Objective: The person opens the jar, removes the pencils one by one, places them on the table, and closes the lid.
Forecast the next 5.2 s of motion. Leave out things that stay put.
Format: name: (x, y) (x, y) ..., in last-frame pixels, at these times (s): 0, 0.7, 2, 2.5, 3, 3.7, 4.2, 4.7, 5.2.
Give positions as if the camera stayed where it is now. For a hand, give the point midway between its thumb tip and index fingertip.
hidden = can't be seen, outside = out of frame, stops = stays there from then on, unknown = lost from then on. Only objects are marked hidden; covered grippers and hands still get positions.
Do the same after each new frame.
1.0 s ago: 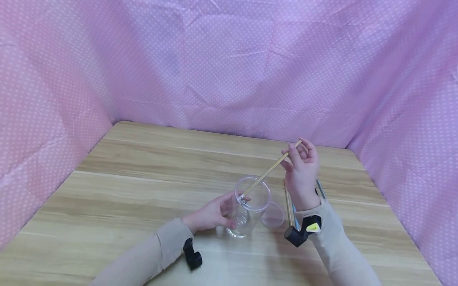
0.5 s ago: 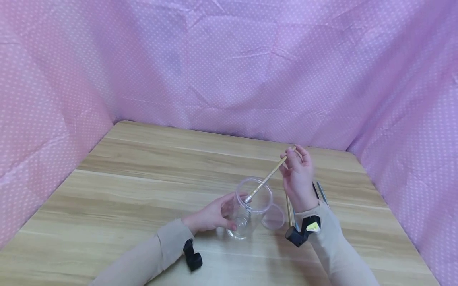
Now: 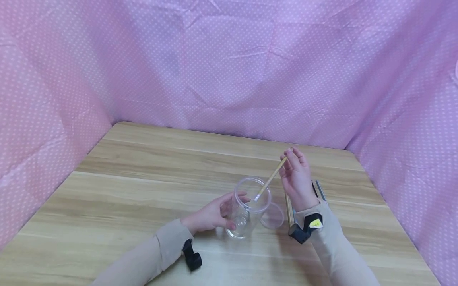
yellow pencil: (273, 175) (291, 183) (338, 198) (342, 207) (340, 209) stops
right hand: (289, 148) (301, 148) (330, 174) (330, 184) (329, 188) (326, 189) (325, 187) (324, 183) (309, 178)

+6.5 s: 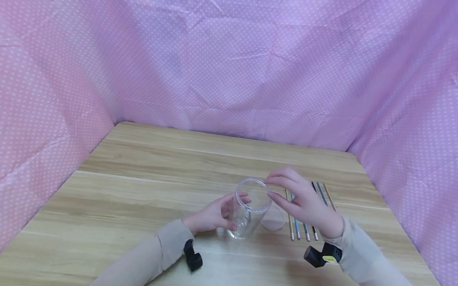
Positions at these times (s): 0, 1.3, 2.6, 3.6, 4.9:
right hand: (267, 190) (250, 212) (251, 219) (251, 220) (252, 200)

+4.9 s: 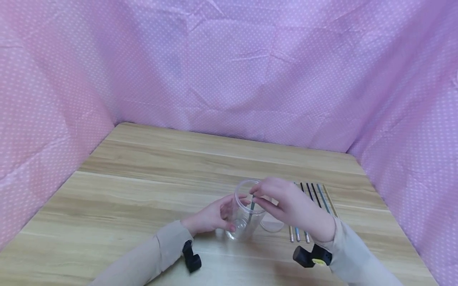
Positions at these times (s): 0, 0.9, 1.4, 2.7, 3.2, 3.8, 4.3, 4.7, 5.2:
teal blue pencil: (251, 212) (249, 210) (248, 210) (251, 188) (254, 188) (257, 184) (258, 183) (261, 178) (266, 172)
right hand: (251, 201) (248, 198) (246, 200) (262, 166) (268, 153) (268, 149) (268, 144) (274, 136) (277, 135)

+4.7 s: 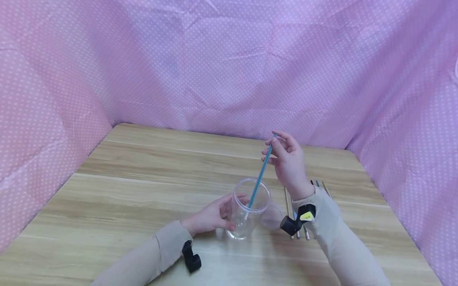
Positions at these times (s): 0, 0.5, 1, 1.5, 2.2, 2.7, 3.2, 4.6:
teal blue pencil: (260, 177) (264, 170) (276, 163) (288, 172) (333, 187) (363, 204) (364, 218) (337, 209)
left hand: (240, 213) (240, 212) (239, 211) (238, 211) (240, 213) (247, 219) (247, 222) (237, 212)
right hand: (272, 135) (275, 134) (287, 132) (296, 143) (328, 156) (341, 172) (339, 184) (328, 187)

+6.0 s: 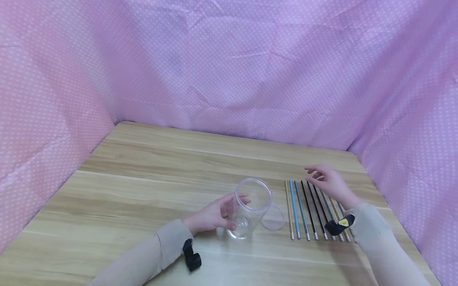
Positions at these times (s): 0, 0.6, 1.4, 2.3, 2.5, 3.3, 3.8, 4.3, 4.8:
round translucent plastic lid: (272, 217) (272, 217) (272, 217) (271, 217) (271, 217) (273, 209) (277, 199) (285, 190) (280, 185)
right hand: (307, 175) (284, 186) (263, 209) (260, 224) (260, 225) (267, 211) (274, 203) (285, 190) (277, 185)

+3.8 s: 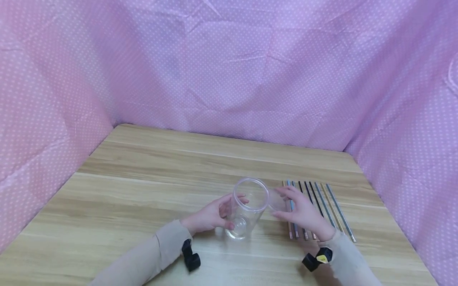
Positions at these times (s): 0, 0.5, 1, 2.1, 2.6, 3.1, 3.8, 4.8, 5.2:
round translucent plastic lid: (276, 200) (284, 191) (280, 185) (255, 192) (255, 193) (254, 194) (254, 194) (254, 193) (251, 190)
right hand: (273, 203) (283, 191) (276, 185) (251, 193) (251, 196) (250, 196) (250, 197) (255, 192) (254, 193)

